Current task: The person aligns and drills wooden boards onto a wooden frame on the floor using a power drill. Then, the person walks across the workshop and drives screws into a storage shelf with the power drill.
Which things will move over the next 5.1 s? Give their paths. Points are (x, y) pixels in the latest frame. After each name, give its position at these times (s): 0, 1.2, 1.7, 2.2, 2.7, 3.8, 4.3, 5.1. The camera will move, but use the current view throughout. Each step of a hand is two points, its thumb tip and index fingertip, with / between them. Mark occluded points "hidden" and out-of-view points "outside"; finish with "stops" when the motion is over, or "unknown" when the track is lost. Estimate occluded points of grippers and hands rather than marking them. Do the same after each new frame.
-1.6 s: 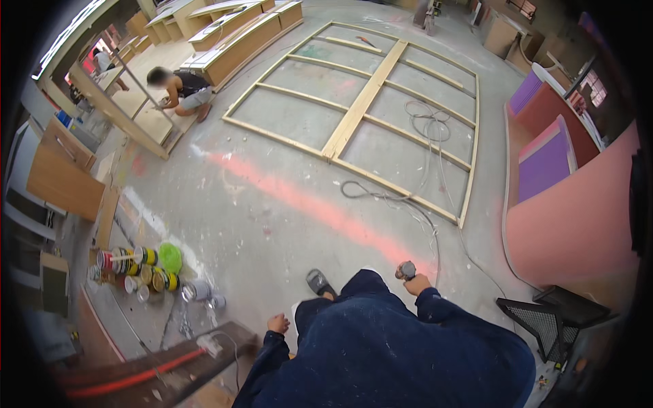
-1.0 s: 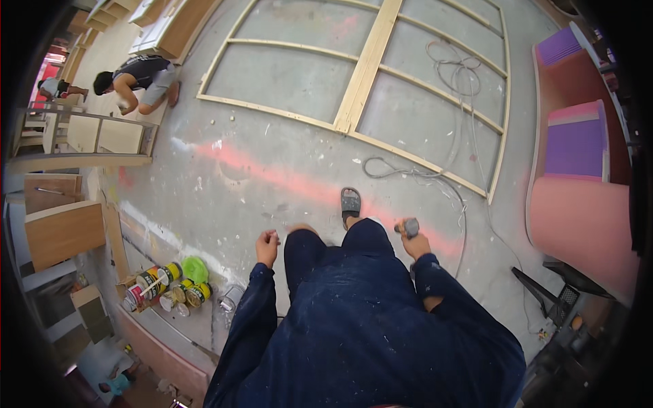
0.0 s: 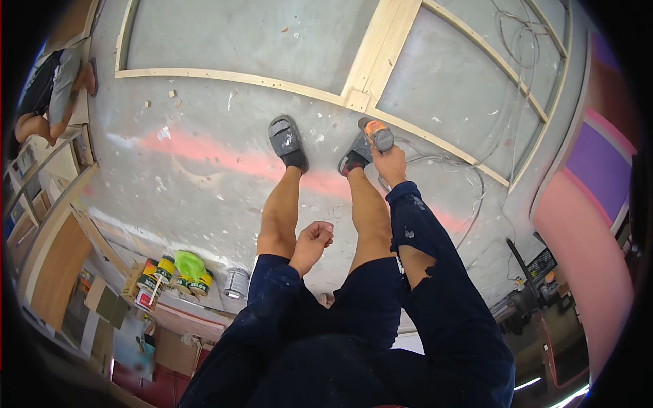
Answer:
orange and grey cordless drill: (377, 135) (358, 120) (356, 122) (367, 128) (367, 125) (355, 126) (350, 123) (386, 141)
left hand: (330, 228)/(333, 227) (371, 123)/(354, 115) (372, 126)/(351, 113) (379, 134)/(358, 116) (379, 127)/(360, 114) (368, 128)/(345, 114) (361, 120)/(346, 116) (363, 109)/(356, 109)
right hand: (374, 146)/(383, 149) (356, 138)/(361, 136) (357, 140)/(365, 139) (367, 146)/(372, 141) (366, 145)/(374, 141) (358, 142)/(363, 137) (360, 143)/(363, 139) (390, 155)/(393, 148)

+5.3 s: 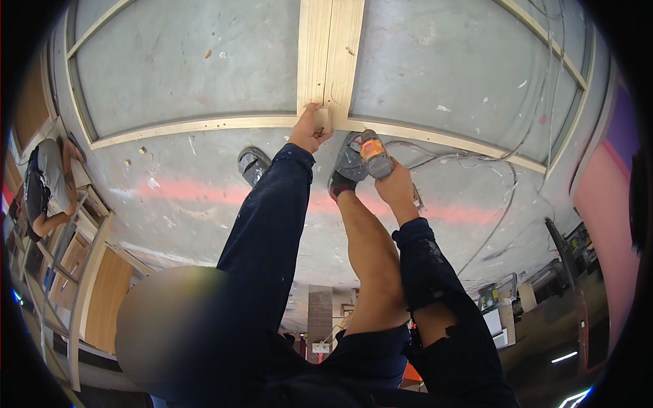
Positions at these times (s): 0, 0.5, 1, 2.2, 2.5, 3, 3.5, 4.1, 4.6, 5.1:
orange and grey cordless drill: (374, 153) (376, 155) (402, 215) outside outside hidden hidden hidden hidden hidden
small square wooden block: (322, 119) (277, 155) (146, 249) hidden hidden hidden hidden hidden hidden hidden
left hand: (319, 104)/(322, 110) (282, 155)/(280, 141) (136, 233)/(159, 194) unknown
right hand: (379, 175)/(383, 162) (383, 174)/(385, 163) (402, 233)/(405, 227) (410, 43)/(413, 40) outside unknown

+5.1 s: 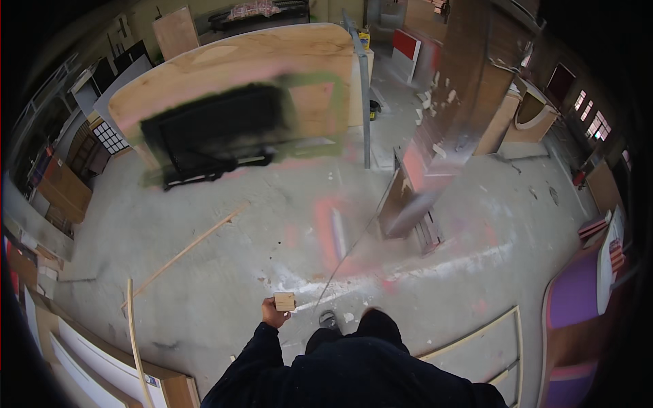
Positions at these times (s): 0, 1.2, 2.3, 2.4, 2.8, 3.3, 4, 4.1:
orange and grey cordless drill: hidden (360, 216) (265, 238) (264, 238) (247, 257) (255, 289) (362, 355) (363, 356)
small square wooden block: (285, 302) (249, 79) hidden hidden hidden hidden hidden hidden
left hand: (275, 298)/(287, 294) (251, 79)/(241, 77) (303, 165)/(306, 168) (300, 180)/(304, 184) (338, 184)/(337, 184) (391, 255)/(390, 255) (458, 293)/(460, 291) (463, 294)/(464, 291)
right hand: (402, 373)/(407, 370) (349, 224)/(357, 226) (254, 229)/(251, 232) (256, 229)/(251, 230) (241, 246)/(239, 247) (255, 273)/(251, 271) (357, 342)/(353, 344) (359, 343)/(355, 345)

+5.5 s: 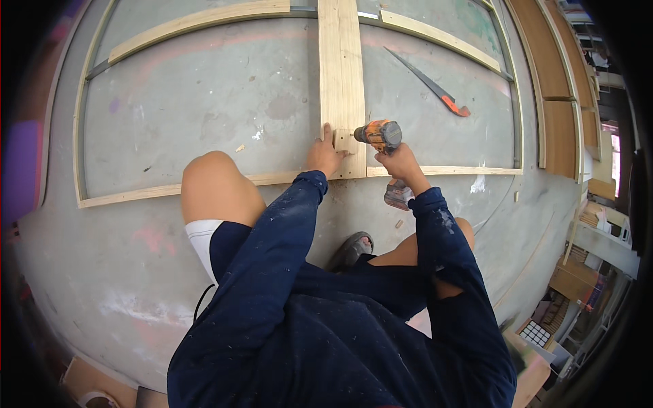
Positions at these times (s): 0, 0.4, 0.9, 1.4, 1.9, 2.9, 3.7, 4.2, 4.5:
orange and grey cordless drill: (380, 135) (374, 128) (378, 129) (373, 135) (367, 135) (372, 142) (398, 154) (389, 163) (379, 171)
left hand: (347, 152)/(326, 124) (348, 153)/(339, 126) (346, 152)/(337, 126) (350, 151)/(341, 125) (349, 153)/(340, 127) (348, 152)/(337, 125) (343, 138)/(342, 136) (351, 167)/(348, 146) (343, 166)/(343, 141)
right hand: (380, 154)/(385, 153) (382, 149)/(388, 150) (382, 155)/(391, 156) (377, 158)/(383, 157) (374, 156)/(380, 151) (376, 164)/(383, 163) (410, 174)/(410, 166) (409, 178)/(406, 174) (402, 185)/(399, 180)

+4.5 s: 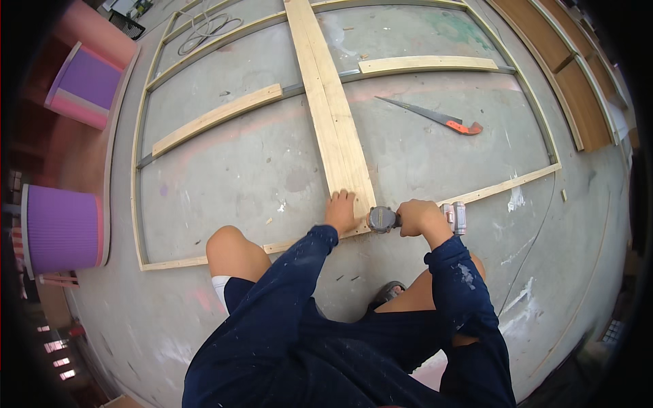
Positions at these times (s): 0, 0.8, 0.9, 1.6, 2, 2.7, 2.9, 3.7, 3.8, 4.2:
orange and grey cordless drill: (384, 219) (453, 181) (468, 184) (471, 265) (466, 265) (458, 265) stops
small square wooden block: (349, 202) (365, 276) stops
hand saw with orange handle: (437, 117) (437, 117) (437, 117) (437, 117) (437, 118) (438, 124) (459, 153) (449, 361) (447, 346) hidden
left hand: (362, 221)/(356, 198) (366, 218)/(348, 182) (368, 213)/(342, 178) (372, 221)/(341, 181) stops
right hand: (412, 227)/(410, 223) (456, 206)/(463, 196) (474, 211)/(477, 200) (451, 277)/(454, 276) (451, 141)/(459, 122) (448, 159)/(456, 143) (461, 194)/(468, 175) (409, 349)/(416, 348) (422, 338)/(430, 343) (471, 307)/(473, 306)

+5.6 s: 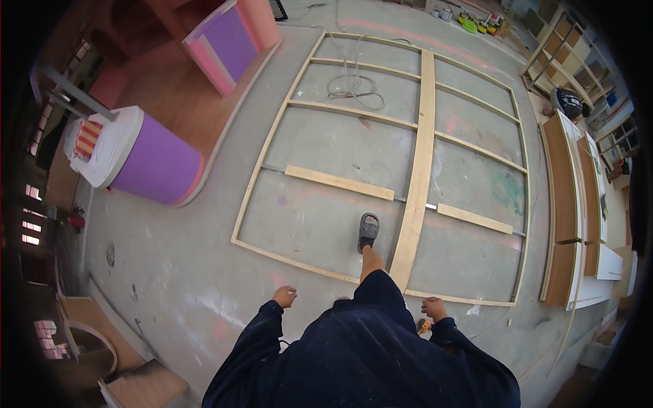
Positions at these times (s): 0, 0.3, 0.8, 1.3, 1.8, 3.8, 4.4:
long grey coiled hose: (353, 90) (353, 90) (353, 90) (353, 90) (353, 90) outside outside
left hand: (297, 296)/(297, 293) (279, 279)/(284, 269) (288, 187)/(286, 185) (310, 117)/(310, 120) (334, 98)/(331, 101) outside (374, 33)/(380, 36)
right hand: (424, 300)/(423, 299) (431, 255)/(430, 256) (488, 219)/(484, 220) (400, 142)/(400, 139) (356, 111)/(362, 108) outside (336, 118)/(330, 121)

